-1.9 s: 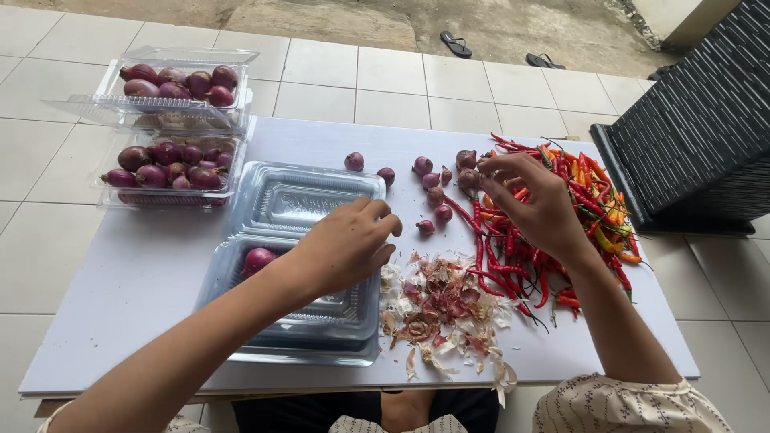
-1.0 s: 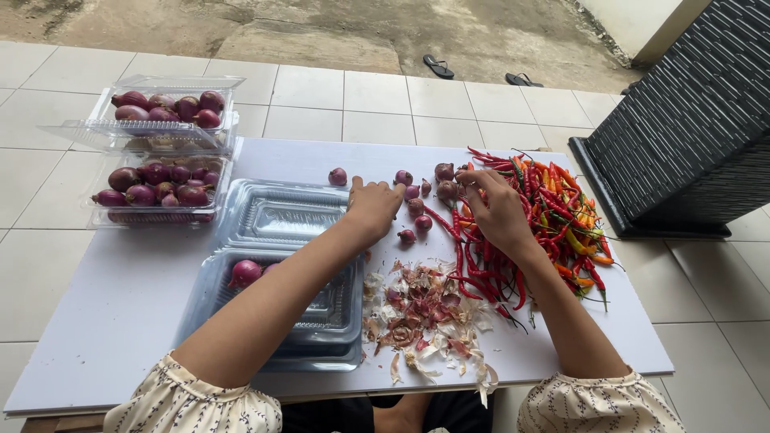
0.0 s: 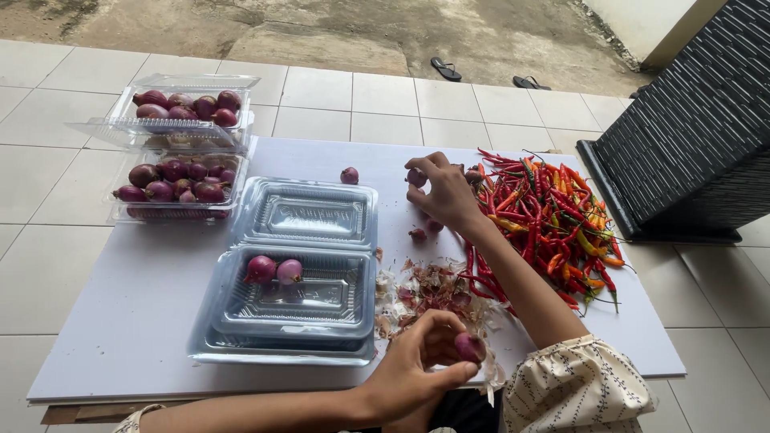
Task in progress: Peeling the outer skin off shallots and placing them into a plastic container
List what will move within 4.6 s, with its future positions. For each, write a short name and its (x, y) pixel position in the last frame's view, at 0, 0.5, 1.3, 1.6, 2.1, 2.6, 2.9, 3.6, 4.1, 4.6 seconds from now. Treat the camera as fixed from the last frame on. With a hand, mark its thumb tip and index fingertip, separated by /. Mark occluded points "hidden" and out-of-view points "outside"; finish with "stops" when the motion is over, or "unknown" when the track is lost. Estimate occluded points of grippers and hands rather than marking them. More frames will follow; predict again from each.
purple shallot with brownish skin: (469, 348) (430, 300) (430, 295) (432, 302) (431, 301) (421, 303) (431, 304) (428, 296) stops
purple shallot: (416, 177) (453, 273) (460, 302) (462, 305) (466, 305) (463, 305) (462, 305) (464, 301) (465, 306) (469, 300)
left hand: (474, 373)/(463, 336) (423, 308)/(430, 287) (426, 305)/(433, 286) (423, 302)/(437, 303) (425, 306)/(431, 293) (426, 309)/(426, 293) (441, 320)/(423, 299) (428, 306)/(421, 287) (428, 310)/(420, 291) (428, 308)/(433, 283)
right hand: (411, 190)/(408, 169) (435, 275)/(431, 273) (437, 310)/(426, 277) (433, 317)/(427, 286) (438, 309)/(422, 284) (443, 306)/(424, 295) (435, 316)/(426, 286) (444, 301)/(429, 281) (431, 320)/(428, 285) (447, 299)/(436, 276)

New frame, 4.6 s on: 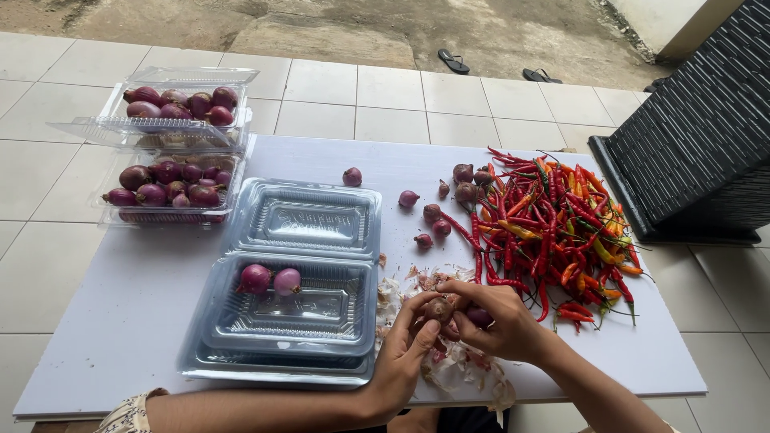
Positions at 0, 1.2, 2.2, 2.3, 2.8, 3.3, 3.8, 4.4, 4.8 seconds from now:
left hand: (434, 324)/(439, 296) (427, 319)/(444, 308) (444, 334)/(433, 301) (446, 336)/(430, 311) (440, 335)/(425, 318) (445, 336)/(426, 322) (440, 329)/(431, 311) (437, 327)/(439, 309) (439, 329)/(437, 311)
right hand: (454, 313)/(442, 290) (452, 316)/(454, 318) (450, 314)/(453, 316) (453, 316)/(452, 316) (448, 317)/(446, 309) (444, 316)/(446, 310) (445, 313)/(452, 315) stops

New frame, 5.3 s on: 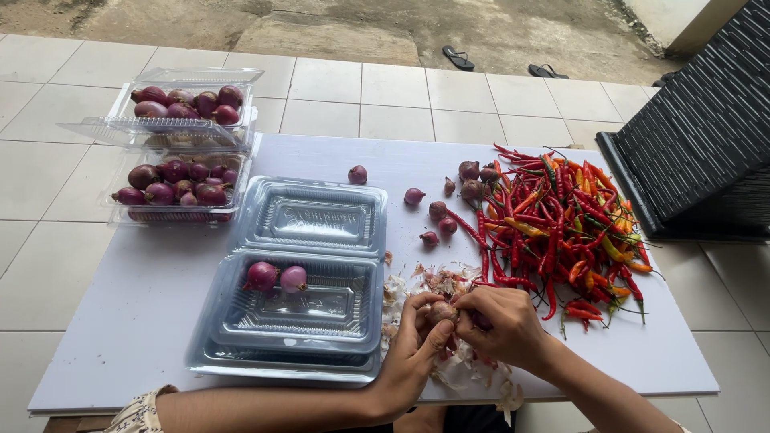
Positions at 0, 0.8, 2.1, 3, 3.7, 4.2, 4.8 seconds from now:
purple shallot with brownish skin: (442, 314) (446, 319) (432, 317) (434, 316) (437, 320) (439, 321) (428, 331)
purple shallot: (481, 320) (488, 312) (477, 321) (484, 317) (475, 321) (473, 307) (469, 290)
left hand: (446, 323)/(443, 301) (453, 333)/(446, 308) (441, 322)/(440, 306) (443, 324)/(438, 306) (449, 328)/(442, 311) (450, 330)/(442, 313) (450, 322)/(439, 320)
right hand: (462, 307)/(460, 310) (472, 310)/(463, 311) (447, 317)/(442, 305) (452, 312)/(450, 309) (457, 309)/(453, 307) (444, 329)/(453, 315) (464, 302)/(455, 276)

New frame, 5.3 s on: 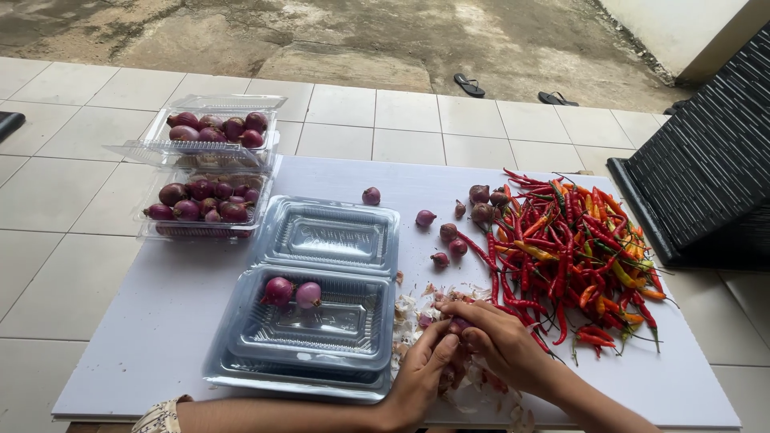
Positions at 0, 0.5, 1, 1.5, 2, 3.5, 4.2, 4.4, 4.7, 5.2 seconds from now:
left hand: (453, 337)/(466, 322) (450, 335)/(455, 326) (450, 335)/(449, 319) (451, 338)/(450, 320) (450, 337)/(448, 322) (458, 343)/(451, 316) (461, 342)/(455, 317) (462, 345)/(455, 319) (460, 344)/(454, 314) (459, 342)/(455, 309)
right hand: (470, 333)/(443, 307) (456, 344)/(447, 311) (456, 349)/(458, 319) (465, 337)/(463, 313) (464, 340)/(464, 321) (464, 338)/(456, 309) (468, 325)/(468, 319) (468, 330)/(460, 312) (471, 327)/(469, 319) (466, 337)/(461, 321)

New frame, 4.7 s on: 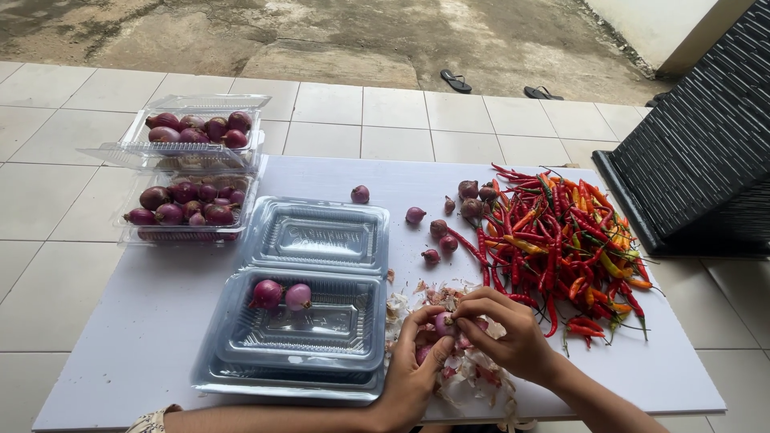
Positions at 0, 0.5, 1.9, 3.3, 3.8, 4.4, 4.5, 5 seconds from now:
right hand: (461, 323)/(458, 315) (456, 333)/(450, 318) (465, 333)/(465, 338) (459, 327)/(460, 327) (462, 330)/(467, 338) (472, 311)/(471, 324) (468, 315)/(464, 315) (461, 324)/(459, 320)

